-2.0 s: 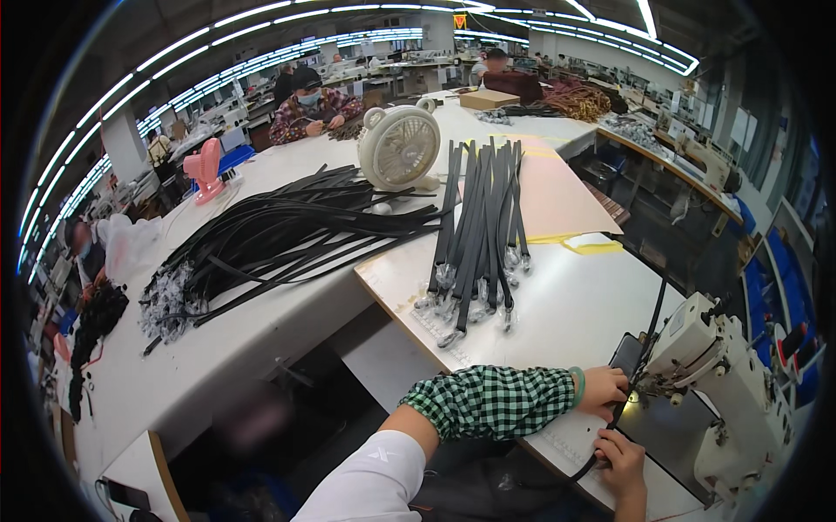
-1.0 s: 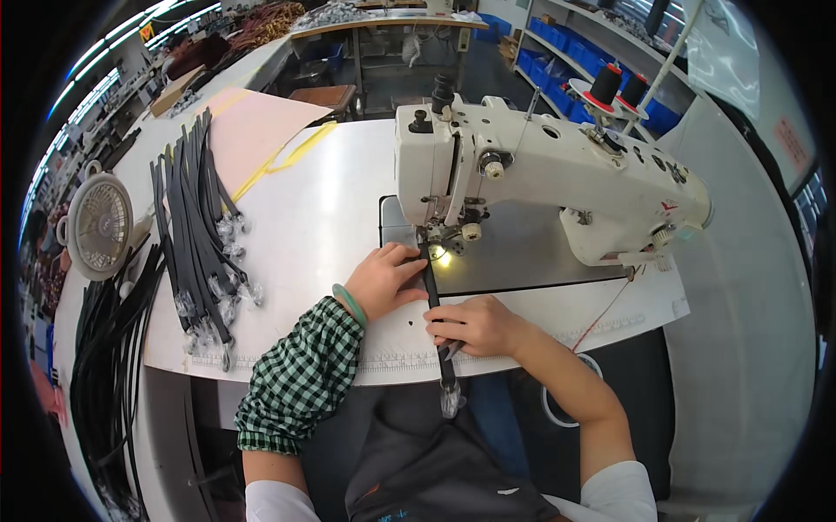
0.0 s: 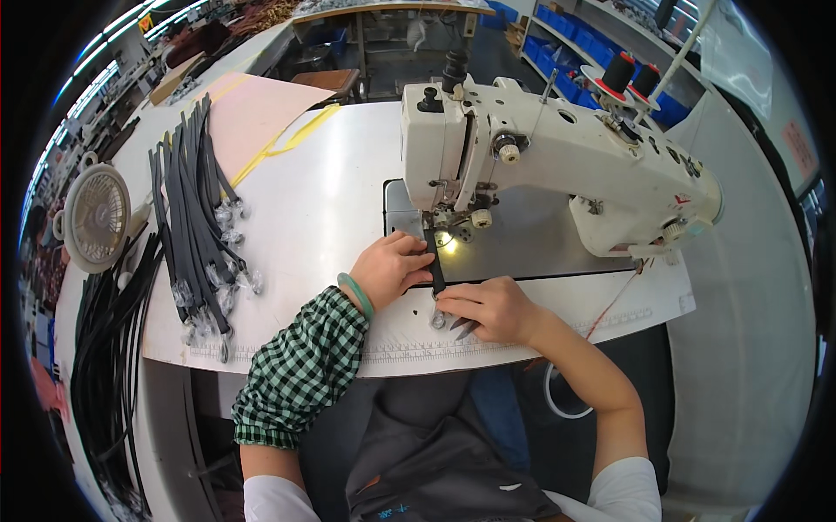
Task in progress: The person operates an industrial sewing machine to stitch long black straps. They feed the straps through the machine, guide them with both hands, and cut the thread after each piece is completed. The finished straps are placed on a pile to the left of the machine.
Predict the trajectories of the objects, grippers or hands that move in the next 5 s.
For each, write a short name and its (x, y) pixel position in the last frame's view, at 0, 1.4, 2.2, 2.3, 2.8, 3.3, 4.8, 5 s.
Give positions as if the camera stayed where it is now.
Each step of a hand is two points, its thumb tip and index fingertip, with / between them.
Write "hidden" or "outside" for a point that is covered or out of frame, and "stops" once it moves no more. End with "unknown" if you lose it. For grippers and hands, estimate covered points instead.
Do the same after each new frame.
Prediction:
black strap with metal clasps: (435, 265) (424, 234) (427, 234) stops
thread snips on a red cord: (465, 328) (709, 232) stops
left hand: (425, 279)/(430, 256) (416, 260)/(425, 242) (422, 253)/(430, 240) stops
right hand: (470, 317)/(446, 307) (716, 195)/(709, 205) (721, 195)/(714, 204) (723, 199)/(715, 206) (717, 218)/(706, 216) (723, 191)/(720, 199) (722, 195)/(716, 202) (724, 199)/(717, 206)

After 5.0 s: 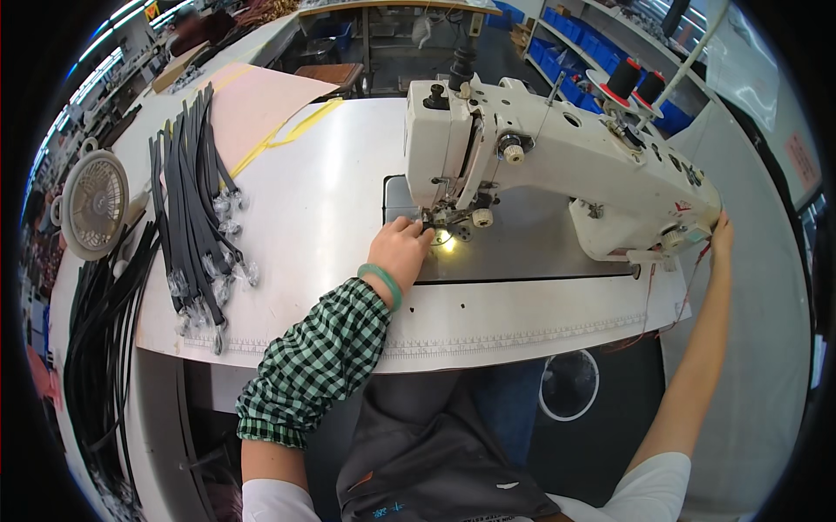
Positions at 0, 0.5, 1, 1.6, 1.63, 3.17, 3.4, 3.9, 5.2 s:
black strap with metal clasps: (427, 224) (434, 222) (425, 225) (433, 222) (428, 223) (389, 146) (389, 146) (389, 146) hidden
black strap with metal clasps: (200, 277) (200, 277) (200, 277) (200, 277) (200, 277) (164, 303) (193, 370) (396, 387) (428, 302)
left hand: (417, 246)/(428, 231) (425, 243)/(429, 235) (412, 253)/(426, 235) (425, 247)/(429, 233) (424, 247)/(428, 233) (256, 369)/(263, 352) (355, 420)/(369, 401) (327, 248)/(337, 217) (417, 256)/(427, 238)
right hand: (722, 208)/(715, 214) (723, 222)/(717, 224) (718, 215)/(708, 217) (715, 230)/(706, 229) (714, 232)/(704, 231) (588, 300)/(584, 283) (436, 381)/(406, 373) (412, 413)/(411, 418) (716, 181)/(714, 189)

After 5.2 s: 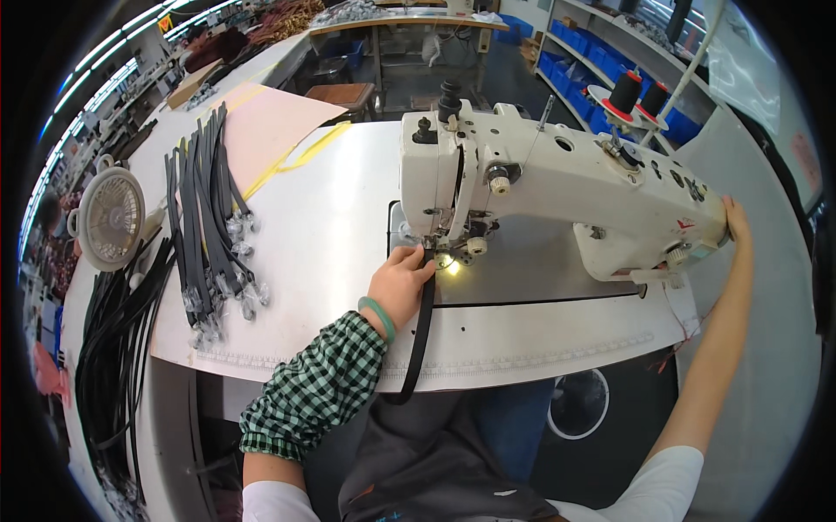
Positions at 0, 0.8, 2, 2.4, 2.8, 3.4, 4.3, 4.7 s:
right hand: (719, 189)/(719, 198) (725, 237)/(718, 237) (713, 244)/(708, 242) (723, 233)/(718, 233) (717, 228)/(711, 232) (721, 192)/(720, 194) (724, 197)/(725, 204) (721, 231)/(712, 229)

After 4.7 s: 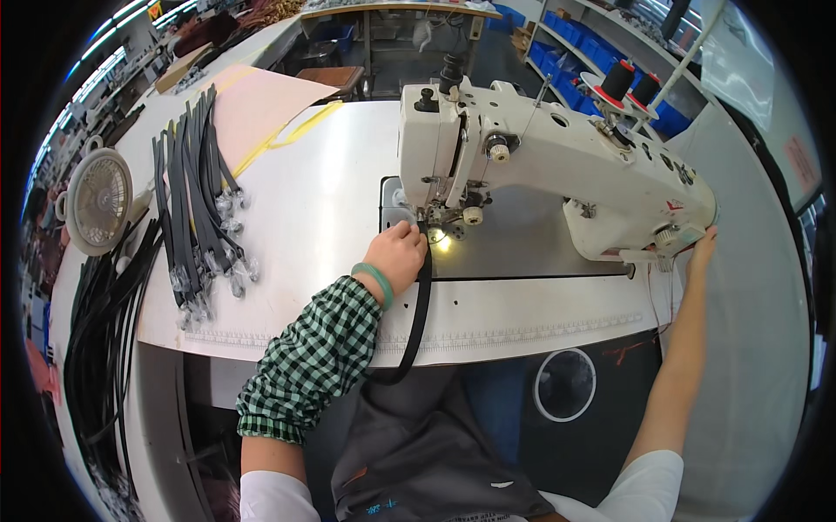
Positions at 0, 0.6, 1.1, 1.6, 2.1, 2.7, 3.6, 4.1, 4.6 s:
black strap with metal clasps: hidden hidden hidden hidden hidden (369, 141) (376, 180) (359, 171) (133, 195)
black strap with metal clasps: (419, 313) (423, 313) (431, 318) (436, 327) (435, 303) (432, 309) (434, 329) (440, 318) (446, 319)
thread snips on a red cord: hidden hidden hidden (451, 325) (461, 317) (487, 275) (449, 316) stops
left hand: (405, 259)/(417, 235) (414, 251)/(427, 232) (415, 270)/(423, 259) (407, 263)/(421, 252) (407, 176)/(400, 159) (372, 186)/(368, 165) (380, 262)/(379, 219) (367, 251)/(359, 210) (50, 325)/(51, 301)
right hand: (712, 223)/(703, 222) (713, 234)/(706, 231) (601, 266)/(597, 254) (438, 326)/(431, 310) (445, 320)/(439, 291) (466, 274)/(474, 261) (436, 303)/(428, 289) stops

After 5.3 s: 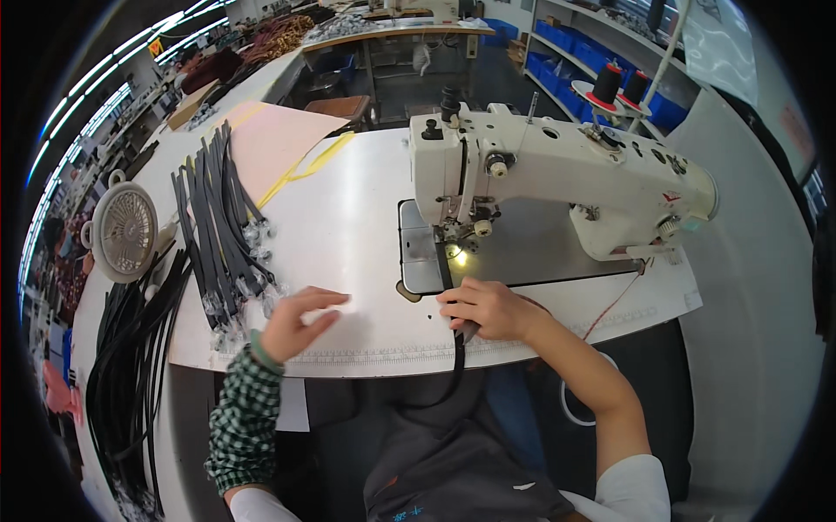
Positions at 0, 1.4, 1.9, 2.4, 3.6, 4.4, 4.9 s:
black strap with metal clasps: (458, 342) (458, 347) (451, 286) (450, 284) (444, 269) (443, 252) (439, 242)
thread snips on a red cord: (468, 330) (466, 335) (470, 333) (470, 333) (466, 332) (502, 318) (519, 316)
left hand: (326, 311)/(336, 298) (440, 288)/(445, 261) (446, 288)/(446, 259) (447, 288)/(447, 259) (441, 292)/(444, 259) (432, 267)/(436, 259) (426, 256)/(430, 250)
right hand: (454, 326)/(452, 315) (452, 329)/(453, 321) (466, 320)/(454, 315) (468, 320)/(455, 315) (460, 321)/(453, 316) (504, 305)/(495, 300) (513, 301)/(510, 295)

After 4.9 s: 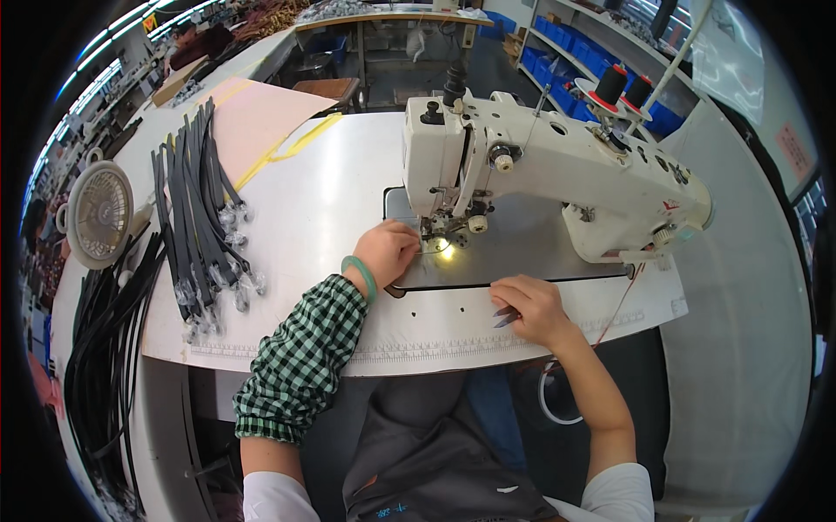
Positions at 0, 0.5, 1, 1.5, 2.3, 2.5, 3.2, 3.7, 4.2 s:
black strap with metal clasps: (425, 232) (414, 209) (377, 162) (352, 183) (347, 181) (349, 180) (350, 186) (339, 211) (368, 196)
thread snips on a red cord: (507, 315) (705, 208) (708, 233) (696, 241) (698, 235) (703, 237) (712, 227) (703, 236) (656, 276)
left hand: (410, 247)/(415, 240) (413, 222)/(419, 218) (406, 234)/(402, 230) (411, 241)/(409, 233) (407, 237)/(406, 229) (409, 236)/(409, 229) (412, 234)/(405, 227) (428, 281)/(429, 276) (441, 279)/(433, 270)
right hand: (501, 298)/(499, 293) (716, 187)/(721, 184) (711, 213)/(708, 220) (697, 230)/(687, 223) (710, 211)/(703, 215) (702, 225)/(691, 225) (712, 213)/(705, 220) (704, 225)/(692, 221) (658, 261)/(651, 255)

